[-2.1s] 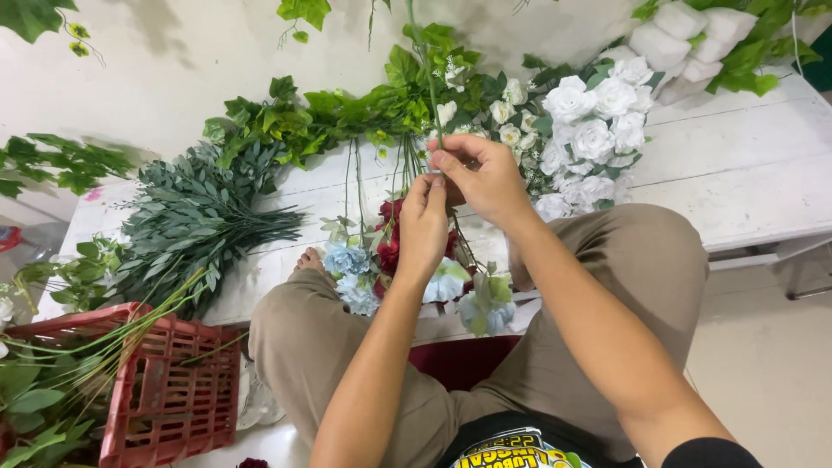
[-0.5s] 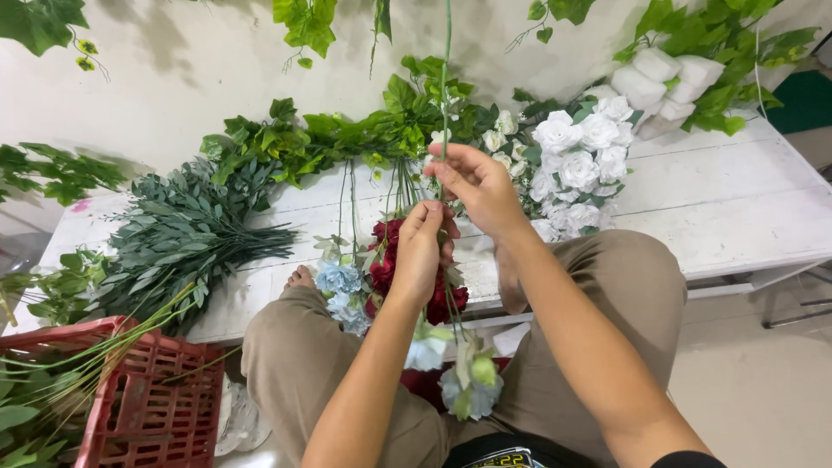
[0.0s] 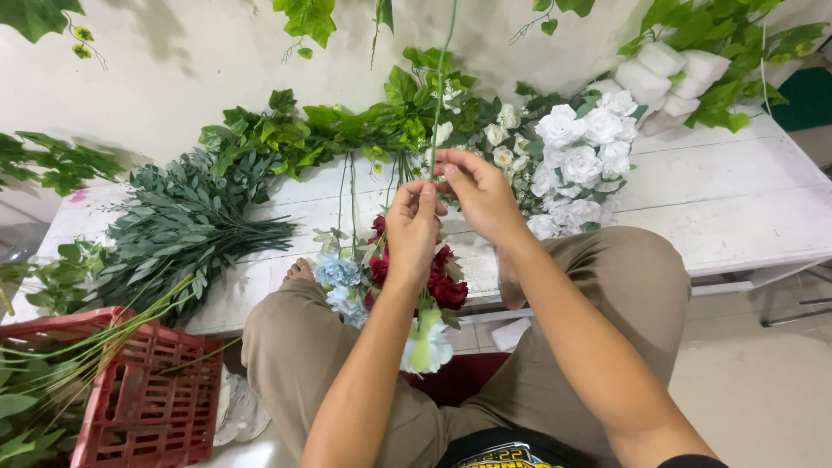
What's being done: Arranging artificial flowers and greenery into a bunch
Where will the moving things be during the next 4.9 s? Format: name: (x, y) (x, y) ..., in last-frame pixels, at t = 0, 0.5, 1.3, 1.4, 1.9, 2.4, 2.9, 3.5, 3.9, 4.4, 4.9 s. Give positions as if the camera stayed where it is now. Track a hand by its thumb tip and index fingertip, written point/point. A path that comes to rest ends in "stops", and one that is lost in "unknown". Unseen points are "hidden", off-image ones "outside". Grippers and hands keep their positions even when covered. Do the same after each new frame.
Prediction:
light blue artificial flower stem: (428, 227) (409, 223) (425, 218) (424, 220) (426, 229) (426, 228) (441, 222) (439, 213) (435, 218) stops
left hand: (423, 184)/(433, 184) (366, 157)/(381, 151) (398, 177)/(422, 172) (403, 179)/(423, 175) (404, 182)/(419, 180) (416, 182)/(420, 175) (441, 204)/(440, 197) (428, 203)/(437, 200) (426, 207)/(435, 204) (415, 199)/(422, 201) (415, 196)/(422, 197)
right hand: (445, 168)/(434, 157) (415, 240)/(411, 253) (425, 207)/(421, 205) (426, 208)/(424, 207) (422, 213)/(421, 215) (428, 207)/(423, 209) (446, 183)/(443, 184) (446, 190)/(442, 193) (442, 194)/(435, 185) (440, 211)/(432, 182) (434, 209)/(427, 182)

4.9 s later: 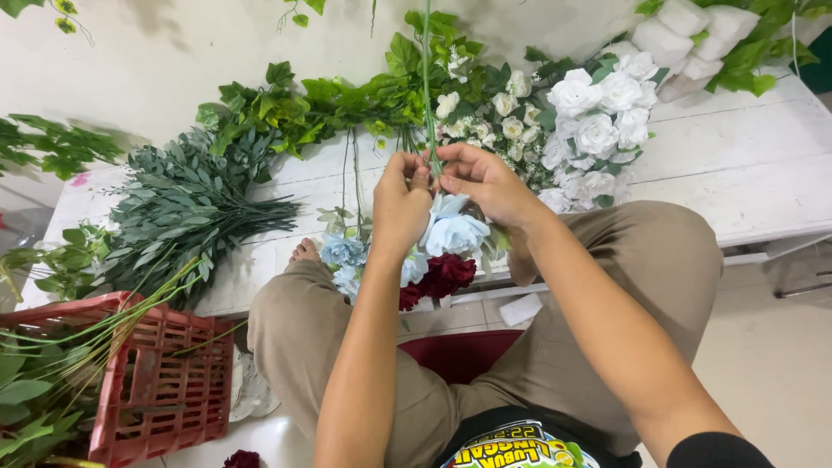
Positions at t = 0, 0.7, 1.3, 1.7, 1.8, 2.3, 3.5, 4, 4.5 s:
left hand: (420, 168)/(429, 168) (411, 159)/(424, 168) (429, 160)/(434, 168) (430, 163)/(433, 166) (429, 164)/(431, 166) (429, 164)/(433, 164) (428, 165)/(432, 159) (429, 164)/(429, 155) (440, 172)/(441, 155)
right hand: (441, 181)/(433, 152) (446, 198)/(441, 184) (469, 177)/(462, 167) (452, 179)/(442, 176) (451, 176)/(442, 175) (446, 170)/(440, 166) (439, 183)/(438, 169) (439, 176)/(438, 162) (446, 180)/(444, 164)

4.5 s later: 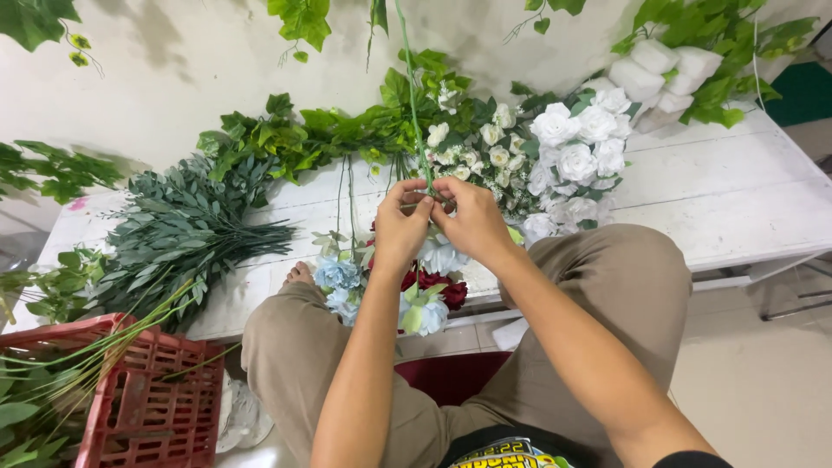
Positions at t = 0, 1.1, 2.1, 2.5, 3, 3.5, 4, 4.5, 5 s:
light blue artificial flower stem: (432, 217) (432, 218) (395, 254) (377, 254) (369, 272) (347, 276) (355, 254) (340, 249) (344, 251)
left hand: (428, 201)/(428, 185) (423, 203)/(422, 188) (381, 219)/(385, 210) (365, 227)/(366, 210) (361, 238)/(363, 222) (351, 259)/(346, 254) (341, 252)/(344, 249) (342, 256)/(332, 254) (345, 267)/(337, 260)
right hand: (434, 209)/(431, 194) (432, 197)/(426, 203) (388, 249)/(385, 248) (384, 276)/(385, 272) (359, 285)/(364, 277) (338, 290)/(347, 272) (351, 259)/(361, 251) (343, 253)/(350, 248) (344, 258)/(348, 250)

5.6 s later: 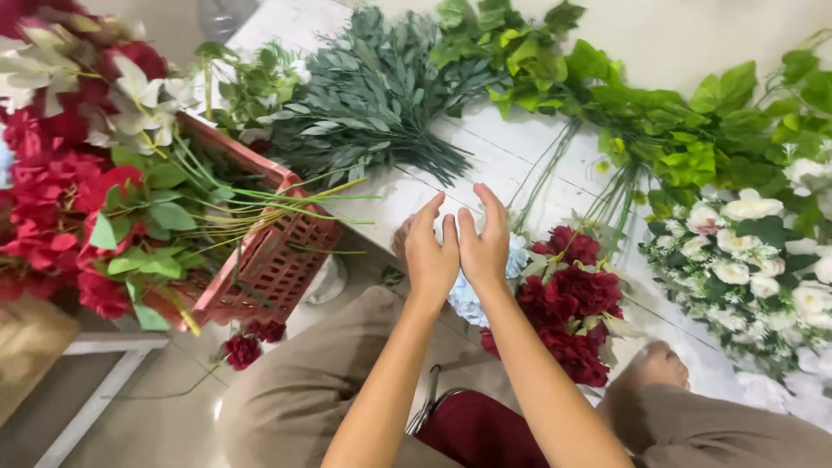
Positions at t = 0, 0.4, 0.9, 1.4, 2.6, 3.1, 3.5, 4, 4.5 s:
dark red artificial flower stem with bud: (137, 97) (137, 97) (137, 97) (137, 97) (183, 148) (189, 149) (212, 153) (245, 103) (321, 124)
left hand: (449, 220)/(442, 196) (355, 248)/(351, 216) (292, 254)/(278, 228) (265, 250)/(249, 225) (248, 228)/(246, 208) (260, 226)/(258, 212) (259, 228)/(260, 215) (265, 229)/(259, 225) (339, 225)/(351, 204)
right hand: (460, 214)/(472, 189) (370, 231)/(365, 210) (306, 247)/(292, 237) (281, 241)/(265, 237) (267, 223)/(261, 216) (289, 246)/(280, 238) (282, 220)/(277, 218) (313, 186)/(306, 188) (366, 206)/(359, 203)

